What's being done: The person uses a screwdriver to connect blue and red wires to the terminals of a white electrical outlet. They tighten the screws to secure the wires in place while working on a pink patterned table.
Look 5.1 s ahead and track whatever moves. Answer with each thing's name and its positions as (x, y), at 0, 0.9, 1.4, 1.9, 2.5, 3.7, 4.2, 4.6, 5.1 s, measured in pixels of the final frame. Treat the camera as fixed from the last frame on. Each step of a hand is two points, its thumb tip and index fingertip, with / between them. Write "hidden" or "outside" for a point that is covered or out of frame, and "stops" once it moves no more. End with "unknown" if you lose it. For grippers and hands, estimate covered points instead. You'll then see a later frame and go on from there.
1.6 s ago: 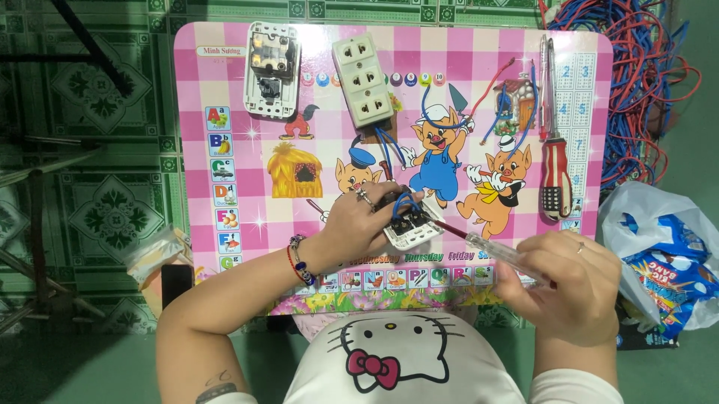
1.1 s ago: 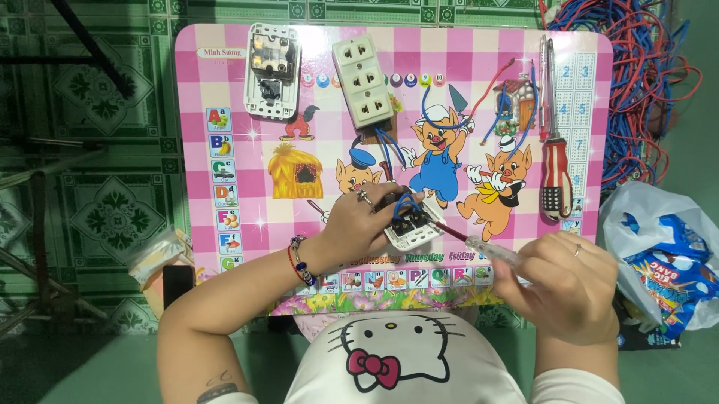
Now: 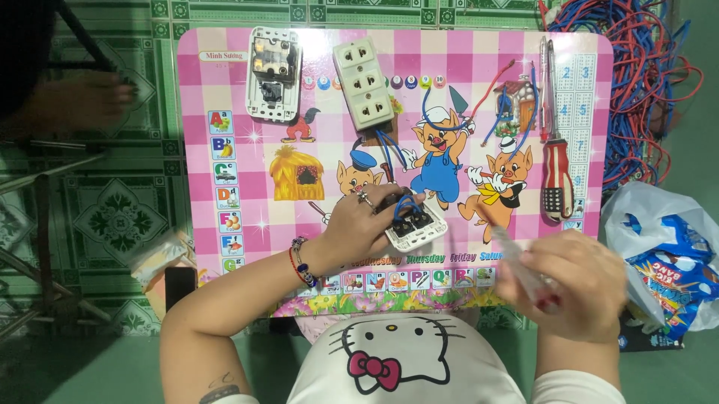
clear-handled tester screwdriver: (517, 260) (436, 237) (436, 238) (445, 244) (452, 235) hidden (566, 105) (530, 273) (496, 262)
short blue wire: (409, 204) (420, 218) (421, 218) (420, 217) (420, 213) (500, 108) stops
curved blue wire: (401, 206) (414, 221) (414, 222) (413, 220) (412, 218) (413, 215) stops
left hand: (400, 222)/(421, 195) (408, 232)/(420, 209) (408, 233)/(419, 211) (407, 235)/(418, 213) (406, 237)/(414, 217) (397, 237)/(419, 218) (396, 236)/(418, 216) (392, 232)/(417, 213) (390, 232)/(416, 211)
right hand: (500, 262)/(532, 255) (445, 234)/(442, 225) (445, 234)/(442, 227) (445, 229)/(443, 229) (443, 229)/(441, 232) (511, 122)/(513, 108) (548, 110)/(560, 90) (551, 297)/(571, 277) (499, 281)/(520, 272)

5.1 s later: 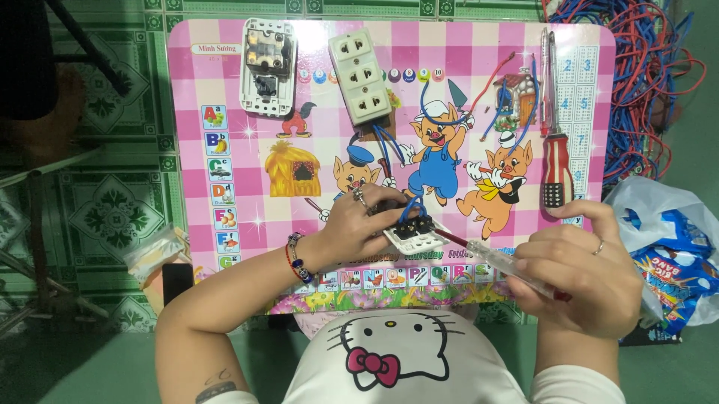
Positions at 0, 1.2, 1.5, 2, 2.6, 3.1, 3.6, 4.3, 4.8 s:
clear-handled tester screwdriver: (497, 259) (491, 246) stops
right hand: (499, 279)/(521, 270) (504, 258)/(516, 260) (513, 267)/(524, 271) (494, 251)/(514, 261) (502, 256)/(524, 254) (500, 258)/(529, 266) (515, 247)/(547, 265) (510, 257)/(540, 271) (508, 255)/(541, 267)

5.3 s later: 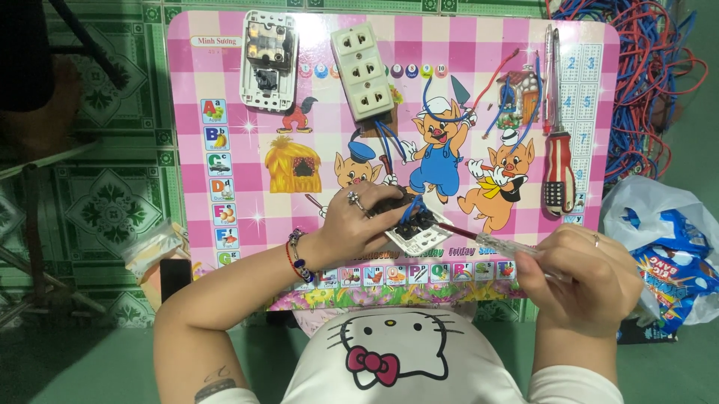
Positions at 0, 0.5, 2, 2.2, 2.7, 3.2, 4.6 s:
right hand: (516, 251)/(550, 260) (516, 254)/(548, 262) (512, 264)/(540, 272) (507, 265)/(537, 272) (506, 260)/(535, 255) (509, 259)/(527, 260) (503, 257)/(535, 252)

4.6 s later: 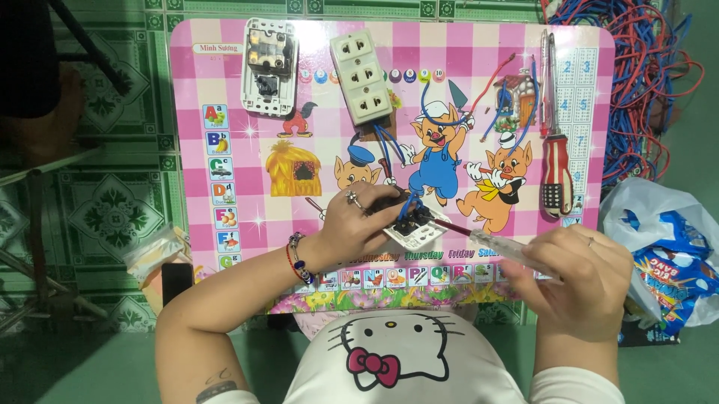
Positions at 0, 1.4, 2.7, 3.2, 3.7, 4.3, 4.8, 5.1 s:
white switch plate with black terminals: (413, 226) (413, 226) (417, 243) (415, 240) (416, 235) (414, 230) (415, 226) (391, 209)
clear-handled tester screwdriver: (497, 244) (492, 244) (438, 242) (448, 249) (443, 232) (433, 231) (565, 255) (505, 200)
curved blue wire: (407, 205) (407, 204) (422, 212) (421, 210) (419, 208) (418, 204) (413, 204) (390, 183)
left hand: (394, 223)/(409, 201) (391, 223)/(410, 202) (406, 241)/(412, 225) (407, 238)/(411, 220) (404, 234)/(409, 216) (399, 227)/(407, 211) (398, 231)/(402, 213) (399, 214)/(385, 176)
right hand: (500, 258)/(531, 252) (492, 258)/(530, 248) (448, 230)/(431, 230) (443, 242)/(436, 235) (436, 234)/(435, 226) (441, 228)/(425, 221) (516, 261)/(543, 225) (491, 200)/(503, 196)

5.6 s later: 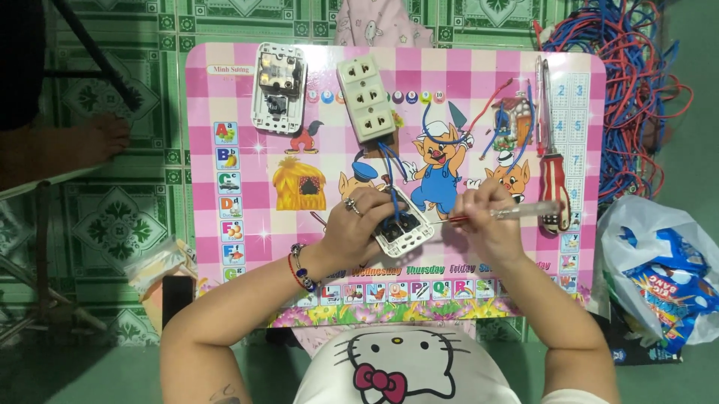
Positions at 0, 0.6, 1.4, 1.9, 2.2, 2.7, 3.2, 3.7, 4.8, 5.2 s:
white switch plate with black terminals: (399, 226) (400, 233) (409, 222) (423, 227) (423, 227) (420, 223) (416, 231) (418, 230) (417, 226) (409, 226)
clear-handled tester screwdriver: (500, 213) (486, 235) (473, 245) (483, 244) (477, 253) (471, 253) (471, 263) (463, 263) (466, 251) (458, 246)
cream three-socket outlet with blue leads: (366, 98) (366, 98) (366, 98) (366, 98) (366, 98) (362, 90) (345, 86) (345, 86) (287, 96) (285, 93)
white plate with fuse block: (279, 88) (279, 88) (279, 88) (279, 88) (279, 88) (279, 88) (279, 88) (279, 88) (242, 91) (237, 89)
curved blue wire: (393, 202) (397, 209) (353, 177) (333, 176) (362, 170) (410, 160) stops
left hand: (403, 230)/(403, 202) (402, 231)/(408, 200) (406, 234)/(385, 168) (376, 194)/(360, 155) (368, 184)/(375, 164) (347, 148)/(377, 122) (368, 208)/(377, 171) (379, 219)/(412, 187) (347, 167)/(349, 124) (419, 257)/(411, 189)
right hand: (469, 203)/(479, 209) (477, 231)/(452, 221) (437, 241)/(446, 240) (445, 237)/(457, 241) (436, 244)/(448, 246) (438, 237)/(442, 240) (437, 247)/(446, 249) (435, 251)/(446, 253) (437, 234)/(448, 236) (432, 241)/(439, 241)

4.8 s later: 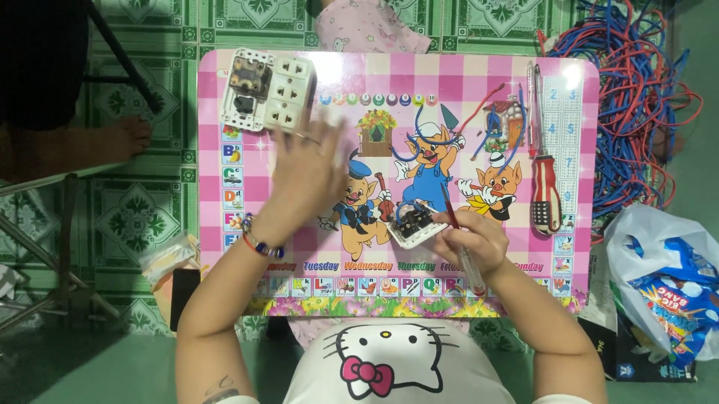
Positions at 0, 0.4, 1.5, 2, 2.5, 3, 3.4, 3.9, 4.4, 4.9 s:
clear-handled tester screwdriver: (462, 249) (454, 243) (483, 245) (483, 246) (473, 248) (487, 244) (479, 253) (479, 247) stops
left hand: (347, 164)/(350, 122) (415, 253)/(406, 186) (397, 225)/(405, 203) (396, 227)/(402, 205) (397, 224)/(395, 204) stops
right hand: (435, 232)/(444, 233) (428, 239)/(435, 238) (453, 236)/(463, 234) (456, 235)/(464, 239) (442, 240)/(458, 234) (463, 236)/(464, 232) (450, 243)/(456, 243) (452, 235)/(459, 238) (449, 234)/(458, 235) (449, 232)/(458, 231)

